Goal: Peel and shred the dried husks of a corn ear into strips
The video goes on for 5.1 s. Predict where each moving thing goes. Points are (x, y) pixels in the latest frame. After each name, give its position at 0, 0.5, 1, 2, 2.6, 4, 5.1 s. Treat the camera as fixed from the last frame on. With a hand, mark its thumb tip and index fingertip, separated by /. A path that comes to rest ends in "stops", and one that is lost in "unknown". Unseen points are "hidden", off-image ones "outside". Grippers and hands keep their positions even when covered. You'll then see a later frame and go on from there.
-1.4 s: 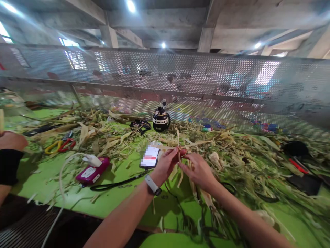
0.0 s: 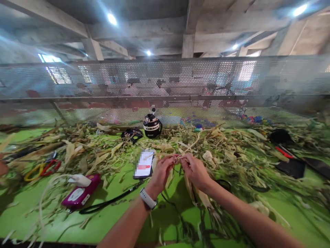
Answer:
bunch of dried corn husk strips: (179, 158) (180, 159) (180, 166) (182, 159) (179, 161) (178, 157) (176, 154)
left hand: (175, 159)/(177, 157) (180, 163)/(179, 160) (180, 167)/(179, 165) unknown
right hand: (182, 160)/(180, 162) (181, 160)/(182, 159) (181, 169)/(180, 169) (182, 157)/(183, 162) (181, 160)/(183, 167) (181, 159)/(181, 159) (180, 159)/(179, 162)

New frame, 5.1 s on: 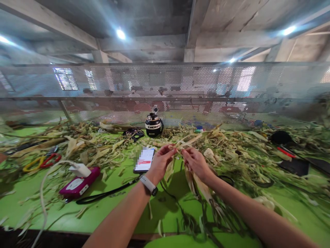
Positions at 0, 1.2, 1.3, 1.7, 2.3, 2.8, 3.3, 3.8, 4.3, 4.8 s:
bunch of dried corn husk strips: (178, 147) (180, 151) (179, 150) (180, 153) (182, 154) (180, 155) (181, 155) (185, 156) (192, 163) (189, 160)
left hand: (179, 151)/(174, 147) (177, 150)/(174, 148) (174, 148)/(171, 146) (176, 152)/(174, 150) (182, 158)/(179, 157) (181, 155)/(175, 154) (184, 158)/(177, 155) (188, 164)/(189, 163) (195, 171)/(195, 173) (193, 167)/(197, 170)
right hand: (182, 152)/(181, 156) (190, 153)/(195, 155) (193, 163)/(196, 162) (186, 160)/(179, 152) (187, 152)/(183, 156) (185, 156)/(187, 162) (182, 154)/(186, 156) (184, 152)/(186, 156) (188, 140)/(191, 145) (185, 138)/(187, 140)

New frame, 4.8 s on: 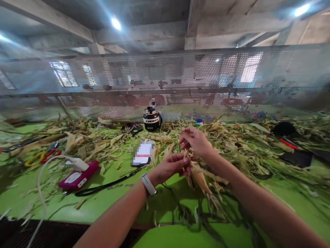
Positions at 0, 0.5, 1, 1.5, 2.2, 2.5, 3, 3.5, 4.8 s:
bunch of dried corn husk strips: (186, 154) (181, 147) (173, 138) (172, 141) (171, 143) (171, 142) (173, 140) (175, 143) (182, 152)
left hand: (189, 160)/(193, 163) (183, 151)/(185, 153) (174, 141)/(178, 137) (173, 140)/(177, 138) (168, 135)/(174, 136) (172, 139)/(175, 137) (176, 143)/(177, 141) (179, 145)/(177, 151) (187, 156)/(185, 162)
right hand: (182, 130)/(184, 133) (182, 139)/(188, 141) (178, 143)/(182, 152) (173, 153)/(178, 159) (172, 156)/(177, 161) (173, 158)/(178, 163) (183, 138)/(185, 146) (177, 147)/(181, 151) (186, 138)/(192, 124)

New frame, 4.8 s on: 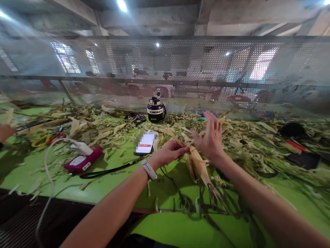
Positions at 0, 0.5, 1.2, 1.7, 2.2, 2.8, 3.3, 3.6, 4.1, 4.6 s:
bunch of dried corn husk strips: (187, 145) (188, 138) (186, 140) (179, 135) (181, 135) (179, 135) (180, 136) (180, 136) (174, 132) (182, 134)
left hand: (191, 149)/(189, 154) (192, 145)/(189, 153) (189, 142)/(187, 151) (177, 132)/(183, 135) (182, 136)/(185, 135) (178, 132)/(180, 133) (182, 136)/(181, 140) (181, 136)/(181, 136) (176, 132)/(176, 130) (181, 139)/(183, 135)
right hand: (191, 130)/(199, 116) (186, 131)/(183, 138) (188, 138)/(194, 144) (203, 125)/(201, 125) (176, 147)/(177, 151) (179, 142)/(180, 152) (185, 136)/(188, 147) (188, 132)/(191, 144) (180, 142)/(179, 144) (185, 136)/(187, 138)

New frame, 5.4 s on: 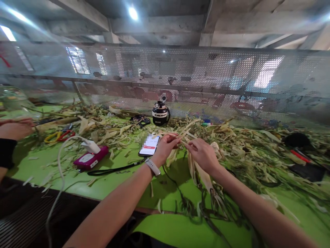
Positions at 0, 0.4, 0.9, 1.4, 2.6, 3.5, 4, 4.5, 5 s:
bunch of dried corn husk strips: (181, 138) (188, 142) (186, 141) (183, 140) (189, 141) (185, 141) (187, 142) stops
left hand: (182, 139)/(178, 137) (188, 149)/(188, 146) (188, 144)/(184, 136) (185, 139)/(182, 139) (189, 146)/(188, 146) (188, 144)/(184, 145) (188, 144)/(181, 143) (188, 147)/(187, 145) (192, 149)/(194, 151)
right hand: (187, 145)/(187, 145) (192, 141)/(192, 142) (189, 140)/(193, 143) (187, 143)/(188, 143) (189, 142)/(189, 146) (187, 142)/(189, 143) (188, 144)/(191, 149) (190, 141)/(192, 139) (191, 139)/(190, 141)

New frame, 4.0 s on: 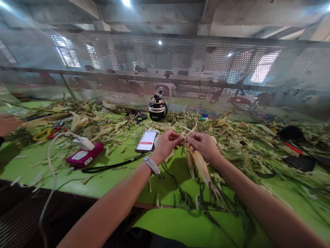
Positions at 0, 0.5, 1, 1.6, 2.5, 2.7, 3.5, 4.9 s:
bunch of dried corn husk strips: (185, 137) (186, 138) (188, 137) (194, 152) (187, 136) (189, 137) (181, 132) (178, 133)
left hand: (186, 139)/(178, 138) (186, 142)/(185, 140) (190, 144)/(192, 145) (194, 156)/(196, 161) (189, 138)/(190, 140) (191, 141)/(189, 147) (185, 135)/(183, 137) (179, 130)/(181, 131)
right hand: (186, 139)/(189, 144) (188, 136)/(190, 133) (189, 134)/(188, 135) (192, 130)/(192, 134) (192, 131)/(189, 136) (192, 128)/(191, 134) (191, 134)/(195, 142) (180, 140)/(183, 151)

